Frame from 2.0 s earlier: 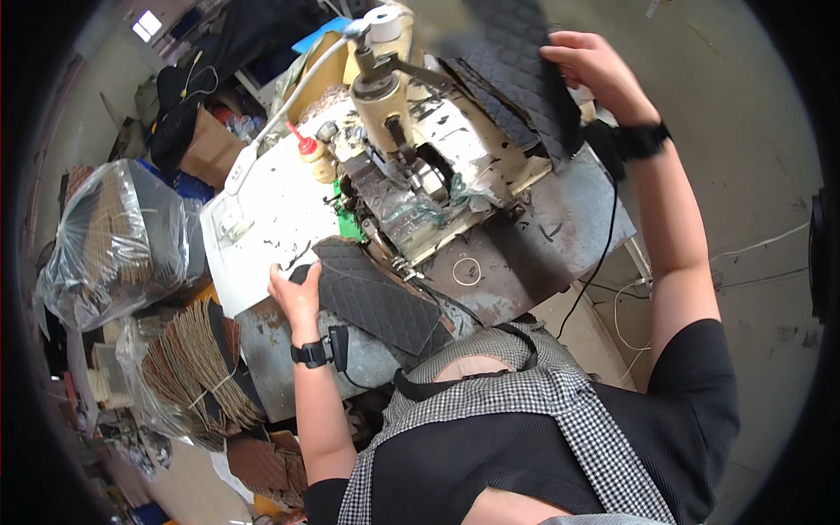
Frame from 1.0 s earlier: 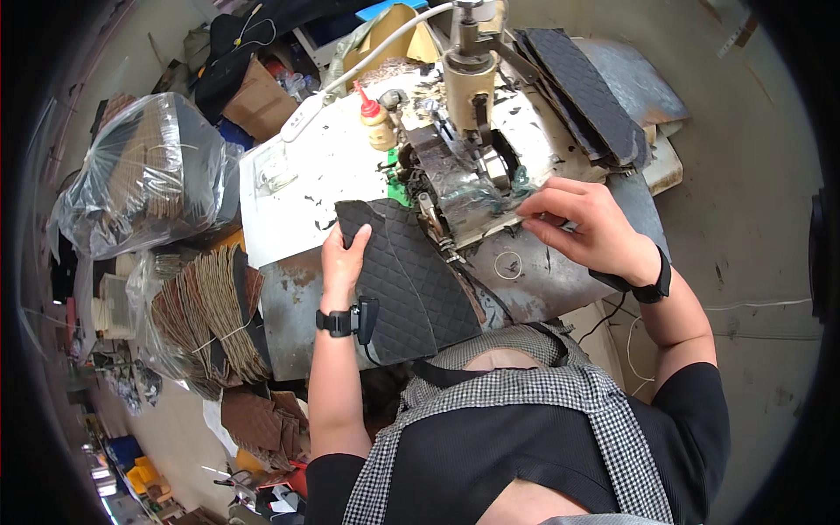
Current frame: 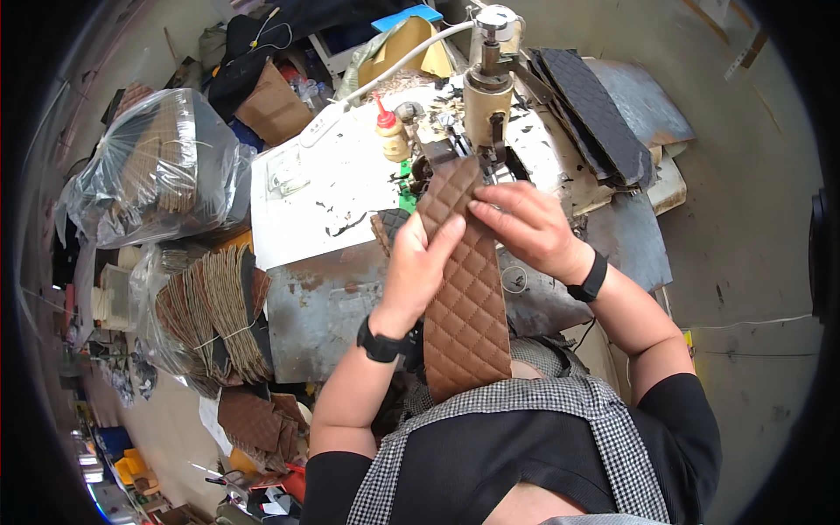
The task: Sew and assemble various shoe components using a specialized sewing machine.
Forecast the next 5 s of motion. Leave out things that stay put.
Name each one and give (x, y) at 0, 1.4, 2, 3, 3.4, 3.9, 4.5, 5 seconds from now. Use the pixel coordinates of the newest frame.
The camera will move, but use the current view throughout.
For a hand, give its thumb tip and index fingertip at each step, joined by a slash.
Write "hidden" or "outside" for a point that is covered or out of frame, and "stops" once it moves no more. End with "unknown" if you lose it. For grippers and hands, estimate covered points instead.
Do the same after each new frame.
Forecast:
quilted brown shoe panel with black backing: (466, 289) (462, 271) (602, 112) stops
quilted brown shoe panel with black backing: (391, 226) (391, 226) (434, 284) (479, 269) (483, 269) (477, 271) (476, 277) (476, 280)
left hand: (457, 220)/(461, 201) (478, 230)/(486, 218) (407, 246)/(379, 231) (451, 209)/(470, 187) (437, 209)/(474, 196) (446, 217)/(460, 208) (451, 226)/(462, 218) unknown
right hand: (500, 225)/(478, 200) (525, 220)/(520, 203) (636, 139)/(638, 128) (490, 268)/(455, 250) (494, 256)/(464, 234) (501, 249)/(476, 223) (503, 253)/(479, 230) (505, 254)/(478, 233)

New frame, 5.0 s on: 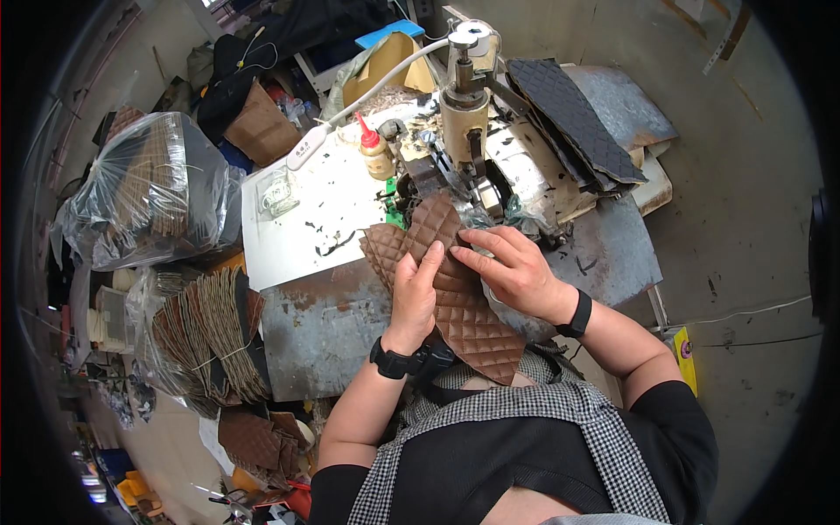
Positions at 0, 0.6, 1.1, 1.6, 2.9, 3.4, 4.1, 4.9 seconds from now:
quilted brown shoe panel with black backing: (459, 294) (462, 298) (463, 301) (465, 301) (466, 294) (518, 259) (481, 293) (477, 273)
right hand: (489, 266)/(460, 247) (485, 273)/(462, 250) (485, 277)/(462, 255) (484, 273)/(462, 257) (495, 312)/(469, 278) (530, 244)/(514, 238) (483, 261)/(471, 241) (505, 251)/(496, 233)

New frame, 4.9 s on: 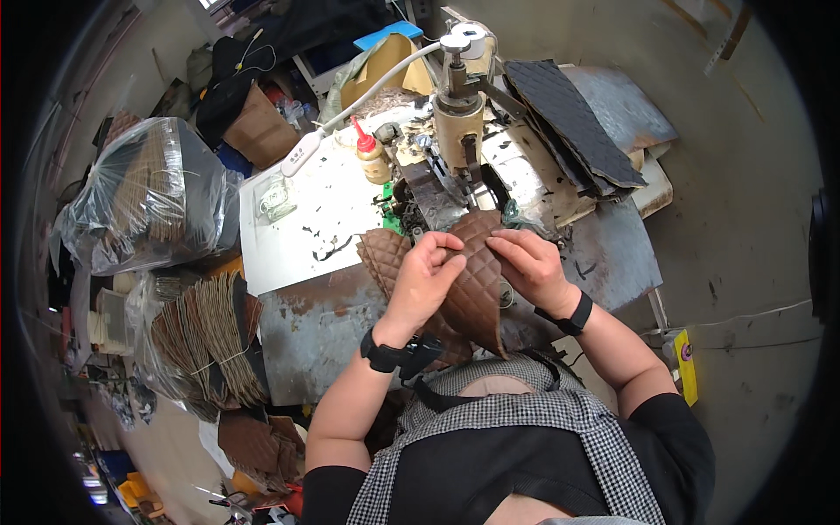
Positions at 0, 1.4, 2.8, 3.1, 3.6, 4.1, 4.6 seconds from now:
quilted brown shoe panel with black backing: (475, 280) (588, 117) (581, 115) (581, 115) (581, 115) (581, 115) hidden
quilted brown shoe panel with black backing: (385, 259) (416, 305) (496, 285) (483, 290) (494, 281) (674, 173) (580, 120)
quilted brown shoe panel with black backing: hidden hidden (447, 323) (447, 323) (447, 323) (447, 323) (421, 308)
left hand: (464, 261)/(461, 247) (393, 278)/(367, 252) (455, 248)/(450, 227) (451, 247)/(450, 234) (465, 237)/(466, 227) (432, 239)/(432, 227) (394, 273)/(368, 250)
right hand: (503, 257)/(495, 239) (597, 144)/(606, 153) (500, 269)/(488, 248) (491, 272)/(480, 252) (504, 258)/(496, 237) (633, 133)/(627, 129) (602, 145)/(615, 155)

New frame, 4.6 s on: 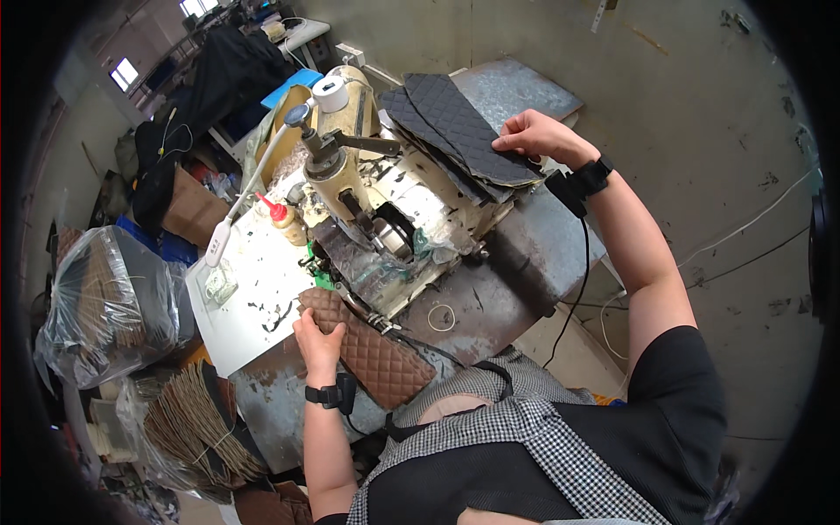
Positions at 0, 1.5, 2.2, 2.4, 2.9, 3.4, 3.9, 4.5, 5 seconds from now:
quilted brown shoe panel with black backing: (370, 352) (430, 272) (426, 258) (425, 247) (493, 277) (471, 124) (448, 126) stops
quilted brown shoe panel with black backing: hidden (387, 366) (387, 366) (387, 366) (387, 366) (373, 352) (370, 354) (396, 329) (413, 330)
left hand: (340, 325)/(309, 310) (367, 288)/(366, 275) (367, 281)/(367, 270) (364, 276)/(365, 266) (377, 282)/(376, 270) (339, 321)/(312, 312) (333, 320)/(315, 326) (343, 298)/(325, 279) (354, 291)/(346, 275)
right hand: (494, 145)/(510, 150) (445, 256)/(431, 256) (446, 248)/(433, 245) (441, 244)/(427, 237) (482, 233)/(481, 200) (486, 114)/(491, 117) (481, 170)/(477, 165) (425, 316)/(405, 313) (428, 313)/(400, 295)

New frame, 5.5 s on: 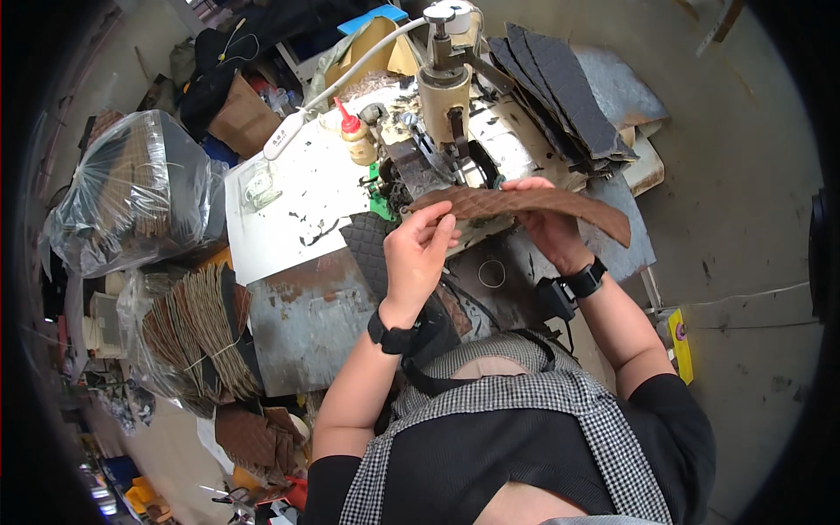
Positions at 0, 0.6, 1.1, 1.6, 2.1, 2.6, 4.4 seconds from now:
quilted brown shoe panel with black backing: (525, 203) (634, 143) (563, 85) stops
quilted brown shoe panel with black backing: (375, 260) (375, 260) (402, 292) (395, 284) (441, 266) (439, 256) (589, 66)
quilted brown shoe panel with black backing: hidden hidden hidden hidden (360, 253) (360, 253) (406, 286)
left hand: (450, 219)/(448, 207) (402, 221)/(403, 211) (376, 260)/(342, 238) (357, 238)/(350, 232) (432, 216)/(424, 196) (416, 209)/(418, 196) (374, 232)/(344, 216)
right hand: (537, 194)/(520, 188) (623, 134)/(619, 132) (606, 81)/(601, 69) (537, 208)/(532, 197) (464, 278)/(451, 247) (487, 220)/(468, 199) (608, 106)/(614, 116)

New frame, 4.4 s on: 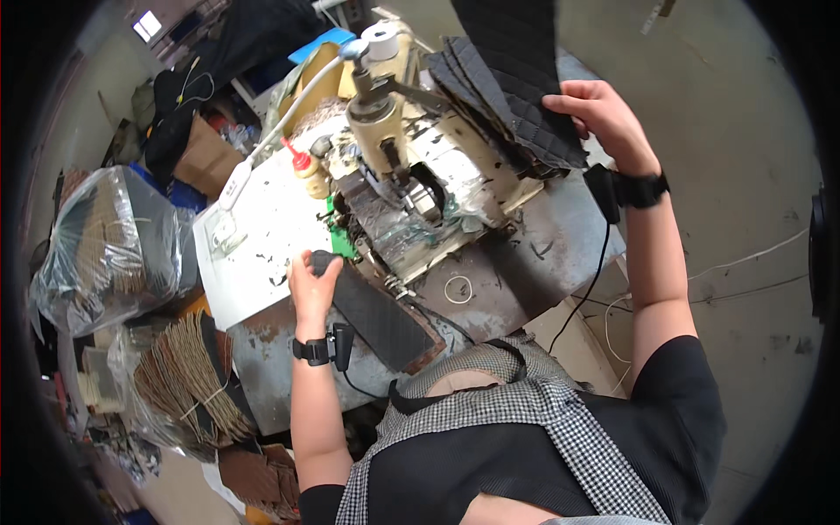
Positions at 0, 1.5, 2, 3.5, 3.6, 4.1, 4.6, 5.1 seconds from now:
quilted brown shoe panel with black backing: (522, 68) (508, 99) (508, 99) hidden hidden hidden hidden hidden
quilted brown shoe panel with black backing: (375, 312) (360, 302) (368, 304) (489, 96) stops
quilted brown shoe panel with black backing: hidden (402, 346) (402, 346) (354, 282) (370, 283) (393, 274) (412, 300) (431, 283)
left hand: (338, 264)/(307, 252) (302, 239)/(363, 214) (367, 267)/(376, 251) (326, 260)/(314, 237) (343, 262)/(333, 235) (397, 265)/(402, 221) (402, 266)/(387, 243) (410, 259)/(391, 237)
right hand: (549, 105)/(556, 114) (446, 252)/(431, 244) (438, 246)/(424, 237) (514, 153)/(515, 145) (469, 207)/(455, 172) (421, 289)/(385, 292) (428, 271)/(402, 254) (447, 237)/(433, 222)

